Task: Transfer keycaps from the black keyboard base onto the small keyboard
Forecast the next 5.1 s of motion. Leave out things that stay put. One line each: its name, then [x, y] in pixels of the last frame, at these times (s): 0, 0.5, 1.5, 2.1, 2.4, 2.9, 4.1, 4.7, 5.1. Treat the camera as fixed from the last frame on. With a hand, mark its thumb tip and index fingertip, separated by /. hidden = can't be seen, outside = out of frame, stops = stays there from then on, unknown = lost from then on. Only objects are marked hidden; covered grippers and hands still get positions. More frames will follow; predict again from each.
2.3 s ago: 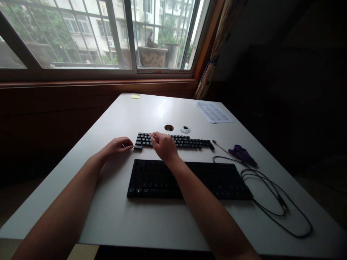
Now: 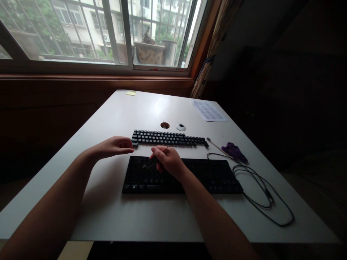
wire keycap puller: [151, 157] [159, 150] [170, 145] [165, 146] [160, 150] [159, 150] hidden hidden [147, 148]
small black keycap: [144, 168] [148, 152] [145, 142] [144, 142] [145, 145] [147, 146] [142, 147] stops
left hand: [132, 153]/[132, 152] [147, 159]/[150, 150] [143, 146]/[142, 140] [141, 146]/[142, 140] [144, 150]/[144, 144] [137, 143]/[137, 138] [133, 146]/[134, 143] stops
right hand: [153, 149]/[152, 160] [165, 140]/[158, 149] [179, 136]/[168, 143] [160, 143]/[157, 145] [151, 149]/[149, 145] [148, 149]/[148, 146] [143, 147]/[143, 146] [145, 147]/[143, 145] [146, 148]/[142, 145]

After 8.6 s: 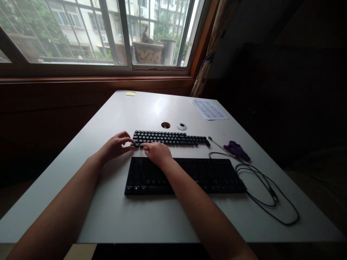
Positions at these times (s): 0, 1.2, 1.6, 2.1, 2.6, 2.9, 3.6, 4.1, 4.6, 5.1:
left hand: [134, 148]/[135, 144] [134, 147]/[135, 143] [133, 147]/[135, 144] [133, 147]/[135, 144] [133, 147]/[135, 144] [134, 147]/[135, 144] [134, 147]/[135, 145] [133, 145]/[133, 143] [127, 143]/[126, 143] [129, 142]/[127, 142]

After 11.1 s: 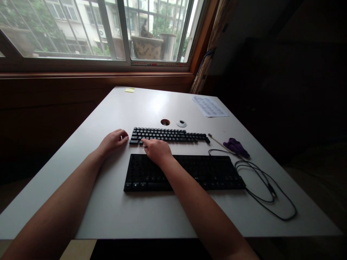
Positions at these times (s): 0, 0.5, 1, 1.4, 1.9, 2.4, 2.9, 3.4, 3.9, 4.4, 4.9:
wire keycap puller: [146, 146] [155, 135] [152, 156] [149, 169] [156, 161] [149, 172] [157, 157] [165, 152] [169, 150] [169, 148] [170, 146]
small black keycap: hidden hidden hidden hidden hidden hidden [148, 176] [154, 165] [156, 159] [154, 153] [155, 152]
left hand: [128, 138]/[127, 139] [125, 135]/[125, 135] [130, 139]/[131, 139] [131, 139]/[133, 140] [133, 142]/[135, 143] [134, 142]/[136, 143] [134, 143]/[136, 144] [145, 155]/[150, 154] [152, 162]/[158, 159] [152, 156]/[154, 153] [156, 158]/[157, 154]
right hand: [147, 148]/[142, 140] [153, 133]/[151, 135] [147, 155]/[150, 162] [142, 171]/[149, 175] [150, 159]/[153, 168] [144, 173]/[150, 178] [151, 156]/[153, 166] [163, 144]/[162, 154] [171, 138]/[168, 148] [173, 137]/[169, 147] [176, 136]/[170, 145]

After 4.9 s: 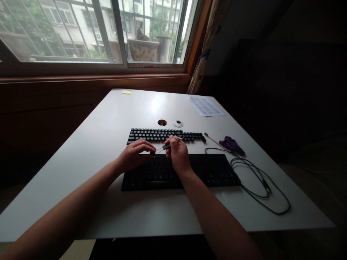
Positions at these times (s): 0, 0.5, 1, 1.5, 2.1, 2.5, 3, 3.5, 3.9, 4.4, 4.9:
wire keycap puller: [167, 146] [175, 146] [164, 150] [163, 151] hidden hidden hidden hidden hidden hidden hidden
small black keycap: [152, 152] [151, 150] [150, 148] [150, 149] [144, 148] stops
left hand: [153, 157]/[154, 153] [151, 154]/[150, 150] [151, 153]/[149, 147] [149, 155]/[146, 148] [119, 129]/[120, 131] [123, 130]/[124, 132] [137, 144]/[139, 142] stops
right hand: [172, 136]/[167, 144] [170, 139]/[168, 147] [154, 150]/[152, 146] [153, 151]/[153, 147] [145, 148]/[146, 146] stops

